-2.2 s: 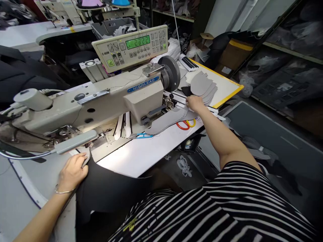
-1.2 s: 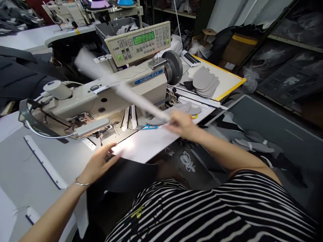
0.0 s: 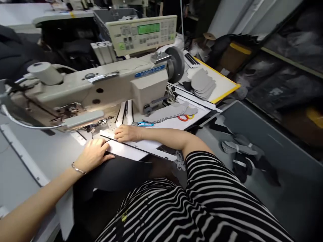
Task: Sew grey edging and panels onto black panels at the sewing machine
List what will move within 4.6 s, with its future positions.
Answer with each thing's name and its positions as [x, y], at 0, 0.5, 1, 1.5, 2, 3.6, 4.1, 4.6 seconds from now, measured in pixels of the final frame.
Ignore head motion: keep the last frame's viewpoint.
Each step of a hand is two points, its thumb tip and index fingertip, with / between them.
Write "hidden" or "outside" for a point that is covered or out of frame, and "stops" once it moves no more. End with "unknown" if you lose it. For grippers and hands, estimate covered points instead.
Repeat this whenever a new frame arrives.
long white edging strip with black edge: [139, 148] [135, 153] [127, 163] [118, 174] [116, 181] [120, 183] [122, 186] [124, 181]
black fabric panel: [114, 175] [108, 175] [102, 174] [96, 175] [94, 177] [99, 178] [98, 178] [104, 172]
grey fabric panel with white strips: [24, 160] [26, 157] [27, 154] [23, 149] [24, 145] [17, 151] [26, 154] [26, 153]
right hand: [117, 140]/[120, 141] [109, 146]/[115, 148] unknown

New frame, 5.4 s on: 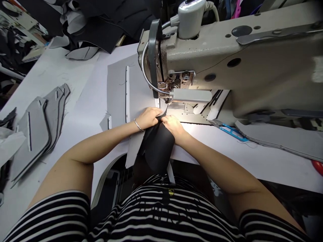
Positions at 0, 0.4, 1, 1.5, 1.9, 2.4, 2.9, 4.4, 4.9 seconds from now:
long white edging strip with black edge: [170, 171] [172, 169] [166, 168] [159, 166] [156, 165] [157, 161] [156, 163] hidden hidden
black fabric panel: [160, 147] [162, 144] [165, 137] [165, 139] [163, 139] [166, 137] [165, 139] [154, 143] [153, 144]
left hand: [155, 118]/[162, 116] [159, 117]/[163, 117] [162, 111]/[164, 114] [154, 115]/[161, 111] [153, 114]/[162, 111] [158, 112]/[163, 111] [158, 161]/[151, 166] [162, 104]/[165, 104] [163, 105]/[161, 108]
right hand: [161, 125]/[164, 128] [162, 122]/[163, 123] [165, 118]/[164, 117] [166, 123]/[159, 126] [168, 127]/[158, 129] [166, 123]/[159, 124] [167, 128]/[157, 127] [158, 127]/[154, 124] [157, 128]/[155, 125]

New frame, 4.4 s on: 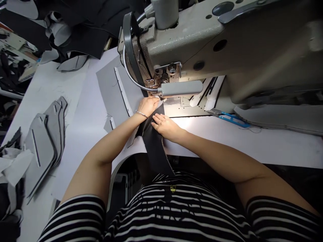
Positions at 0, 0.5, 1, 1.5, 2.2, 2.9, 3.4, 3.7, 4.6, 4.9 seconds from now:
black fabric panel: [155, 143] [154, 143] [155, 144] [156, 142] [155, 140] [157, 140] [150, 145] [152, 147] [150, 146] [153, 148]
grey fabric panel with white strips: [123, 93] [119, 96] [119, 95] [123, 94] [124, 91] [116, 99] [117, 103] [119, 104] [119, 107] [120, 109]
left hand: [157, 102]/[160, 102] [158, 103]/[157, 106] [158, 100]/[158, 103] [156, 101]/[158, 103] [136, 115]/[142, 113] [145, 118]/[151, 122] [148, 120]/[154, 121] [149, 123]/[154, 124] [154, 126]/[156, 126] [156, 128]/[156, 129]
right hand: [156, 126]/[152, 123] [156, 126]/[153, 124] [156, 126]/[152, 123] [156, 126]/[152, 123] [156, 127]/[153, 125] [156, 123]/[154, 121] [150, 130]/[149, 129] [153, 132]/[149, 129] [157, 137]/[156, 137] [158, 138]/[158, 138]

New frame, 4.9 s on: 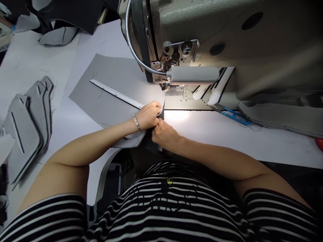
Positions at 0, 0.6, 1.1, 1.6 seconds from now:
black fabric panel: [151, 139] [151, 136] [158, 121] [159, 120]
grey fabric panel with white strips: [117, 94] [116, 94] [116, 84] [116, 84]
left hand: [156, 118]/[156, 119] [160, 115]/[158, 116] [160, 101]/[162, 101] [159, 102]/[162, 99]
right hand: [158, 129]/[157, 130] [157, 125]/[157, 126] [159, 111]/[158, 111] [160, 114]/[157, 113]

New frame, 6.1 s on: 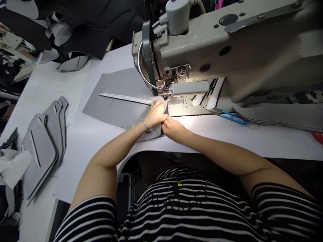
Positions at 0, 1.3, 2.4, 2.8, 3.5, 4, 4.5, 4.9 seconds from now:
black fabric panel: [164, 126] [158, 129] [156, 126] [156, 126] [164, 125] [163, 124] [161, 128] [159, 128]
left hand: [164, 115]/[166, 109] [162, 123]/[163, 118] [161, 120]/[162, 116] [161, 119]/[162, 115] [162, 121]/[166, 119] stops
right hand: [164, 125]/[162, 125] [164, 130]/[160, 127] [162, 126]/[160, 126] [162, 127]/[160, 128] [162, 132]/[165, 133] [162, 132]/[164, 132] [161, 132]/[163, 132] [159, 131]/[161, 131]

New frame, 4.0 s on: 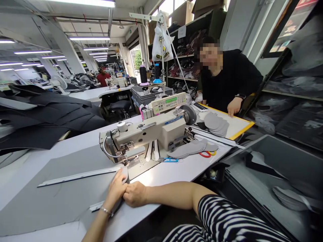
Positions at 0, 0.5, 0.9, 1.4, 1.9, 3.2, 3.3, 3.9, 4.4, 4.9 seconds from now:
black fabric panel: [124, 188] [122, 195] [121, 196] [122, 190] [123, 187] [123, 188] [122, 188] [122, 187] [121, 190] [116, 193]
right hand: [125, 199]/[127, 198] [124, 199]/[126, 199] [122, 199]/[124, 199] [122, 197]/[124, 198] [122, 195]/[122, 198] [123, 196]/[124, 198] [123, 195]/[123, 198] [122, 194]/[123, 198] [121, 194]/[123, 199] [120, 193]/[119, 196]

